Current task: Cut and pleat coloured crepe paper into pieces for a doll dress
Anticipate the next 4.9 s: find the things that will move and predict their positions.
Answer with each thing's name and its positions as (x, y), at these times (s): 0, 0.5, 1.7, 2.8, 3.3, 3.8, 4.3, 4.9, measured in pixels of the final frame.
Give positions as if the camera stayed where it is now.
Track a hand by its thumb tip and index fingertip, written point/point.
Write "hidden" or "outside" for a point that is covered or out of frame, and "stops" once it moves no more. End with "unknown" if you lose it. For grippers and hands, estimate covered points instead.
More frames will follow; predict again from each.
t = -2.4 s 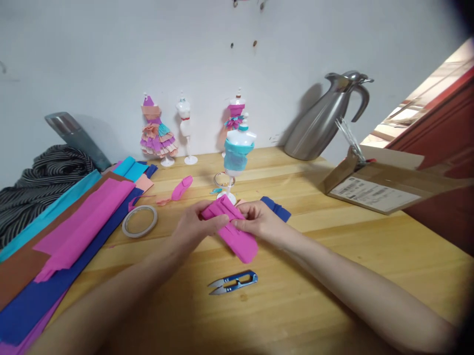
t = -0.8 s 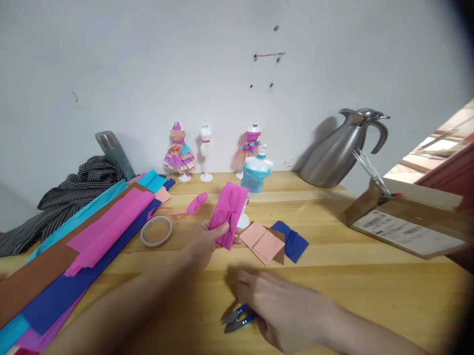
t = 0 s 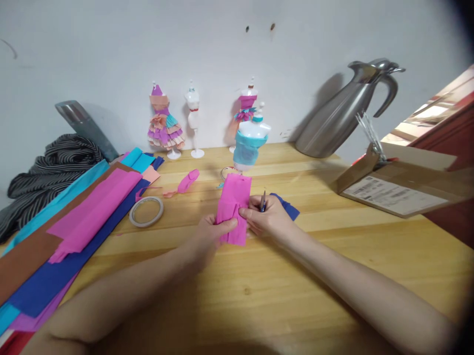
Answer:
folded magenta crepe paper: (234, 209) (229, 219) hidden (222, 206) (223, 206) (222, 205) (225, 205) (231, 212)
blue thread snips: (263, 203) (257, 208) (259, 202) (251, 205) (247, 206) (243, 210) (243, 210) (245, 213)
right hand: (234, 211)/(259, 214) (238, 220)/(252, 213) (244, 212)/(249, 211) (254, 204)/(252, 219) (249, 207)/(247, 220) (243, 210)/(260, 228) (244, 209)/(264, 228) (244, 214)/(263, 231)

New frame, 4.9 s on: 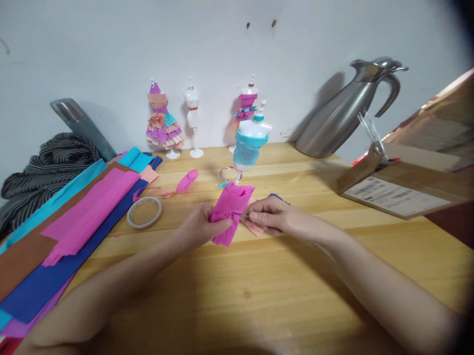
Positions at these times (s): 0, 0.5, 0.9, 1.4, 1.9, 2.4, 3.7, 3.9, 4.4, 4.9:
folded magenta crepe paper: (230, 213) (229, 215) (228, 216) (226, 216) (224, 218) stops
left hand: (236, 225)/(228, 230) (237, 227)/(235, 228) (238, 227)/(235, 228) (237, 223)/(238, 223) (235, 223)/(237, 222) (234, 225)/(236, 224) (234, 223)/(236, 221) stops
right hand: (244, 216)/(264, 233) (245, 215)/(260, 233) (245, 214)/(258, 232) (245, 214)/(255, 229) (245, 213)/(248, 228) stops

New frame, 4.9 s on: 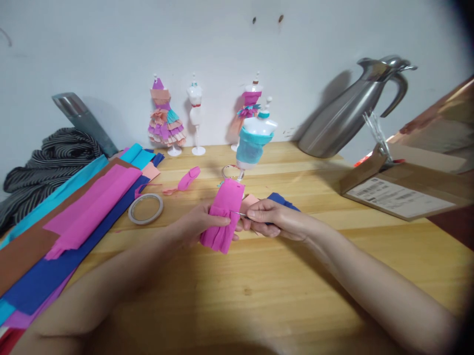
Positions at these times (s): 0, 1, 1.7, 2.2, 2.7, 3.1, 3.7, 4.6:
folded magenta crepe paper: (223, 215) (228, 225) (226, 225) (226, 225) (227, 220) (228, 215) (231, 218) (230, 219)
blue thread snips: (244, 216) (238, 221) (236, 220) (235, 221) (238, 214) (238, 210) (238, 211) hidden
left hand: (238, 221)/(239, 218) (239, 233)/(240, 233) (238, 233)/(240, 235) (238, 233)/(240, 236) (236, 223)/(235, 228) (234, 216)/(233, 222) (238, 222)/(231, 226) (234, 221)/(228, 223)
right hand: (244, 214)/(247, 228) (236, 221)/(248, 232) (236, 220)/(240, 234) (235, 220)/(241, 234) (237, 213)/(248, 226) (239, 210)/(249, 221) (239, 212)/(250, 225) (239, 213)/(249, 225)

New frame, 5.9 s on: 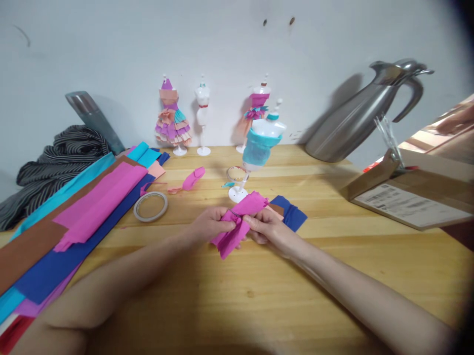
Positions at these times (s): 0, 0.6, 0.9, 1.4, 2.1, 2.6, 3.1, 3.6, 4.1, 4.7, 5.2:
folded magenta crepe paper: (236, 225) (191, 216) (186, 217) (200, 225) (165, 213) stops
small folded magenta crepe piece: hidden (231, 215) (227, 226) (266, 284) (180, 268) stops
blue thread snips: hidden (248, 220) (244, 222) (266, 242) (257, 236) (298, 206) (277, 216) (236, 211) (253, 218) (304, 238) (304, 238)
white tape roll: (151, 206) (151, 206) (151, 206) (151, 206) (172, 196) (249, 261) (299, 314) (270, 281) (271, 266) (274, 231) (270, 226)
thin pink crepe strip: hidden hidden hidden hidden hidden hidden (320, 255) (319, 274) (281, 223) (326, 258) (249, 244)
folded navy crepe paper: (290, 213) (290, 213) (290, 213) (290, 213) (290, 213) (290, 213) (275, 229) (225, 235) stops
folded peach and brown crepe paper: (274, 210) (274, 210) (274, 210) (274, 210) (274, 210) (274, 210) (274, 210) (206, 238) (194, 232) stops
left hand: (246, 228)/(242, 229) (195, 215)/(190, 215) (186, 207)/(191, 205) (189, 217)/(195, 214) (163, 204)/(166, 210) (262, 274)/(250, 275) (287, 341)/(273, 336) (252, 296)/(246, 293) (246, 288)/(257, 288) (247, 272)/(256, 274) (251, 241)/(247, 257)
right hand: (242, 216)/(249, 232) (237, 227)/(232, 213) (242, 223)/(237, 223) (256, 249)/(272, 252) (243, 240)/(239, 242) (284, 209)/(274, 205) (273, 219)/(265, 209) (230, 220)/(221, 216) unknown

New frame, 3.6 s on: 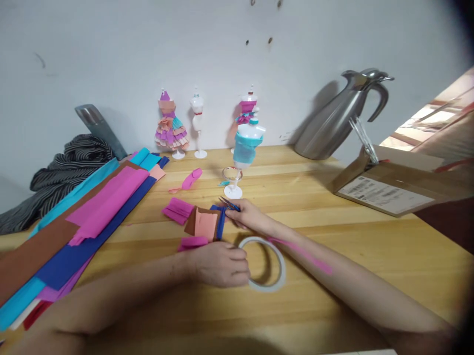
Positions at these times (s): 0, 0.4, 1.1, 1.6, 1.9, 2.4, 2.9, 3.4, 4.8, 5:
blue thread snips: (231, 205) (244, 208) (279, 216) stops
white tape roll: (261, 263) (258, 246) (261, 216) (259, 214) (253, 215) (246, 212) (247, 221) (245, 222) (243, 199) (240, 198)
thin pink crepe strip: (302, 254) (267, 210) (303, 236) (241, 231) (240, 229) (227, 208) (220, 195) (215, 187) (218, 177) (218, 177)
folded peach and brown crepe paper: (204, 224) (193, 217) stops
left hand: (246, 276)/(241, 275) (238, 265)/(247, 264) (238, 249)/(246, 252) (241, 226)/(239, 240) (243, 227)/(243, 221) (236, 226)/(237, 234) (189, 160)/(189, 158) (209, 175)/(211, 175) (224, 199)/(225, 206) (223, 200)/(222, 212)

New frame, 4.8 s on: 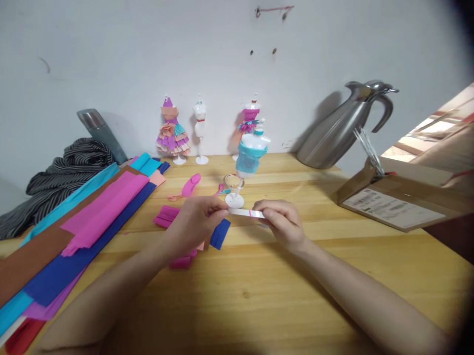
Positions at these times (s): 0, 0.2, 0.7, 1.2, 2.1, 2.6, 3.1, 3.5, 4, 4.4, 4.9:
white tape roll: (246, 213) (244, 212) (246, 213) (249, 211) (250, 206) (241, 211) (239, 206) (251, 215) (245, 211) (240, 226) (237, 225)
left hand: (226, 211)/(227, 219) (225, 212)/(224, 225) (229, 213)/(234, 216) (233, 212)/(236, 206) (236, 218)/(231, 220) (231, 218)/(228, 219) (233, 225)/(225, 224) (233, 227)/(225, 232) (229, 212)/(234, 211) (235, 209)/(235, 226) (238, 210)/(236, 226)
right hand: (261, 210)/(253, 223) (260, 213)/(254, 223) (261, 218)/(254, 227) (253, 230)/(248, 236) (273, 198)/(266, 217) (262, 213)/(245, 208) (269, 197)/(262, 185) (259, 190)/(249, 194) (252, 207)/(239, 202) (253, 200)/(249, 207) (251, 213)/(248, 210)

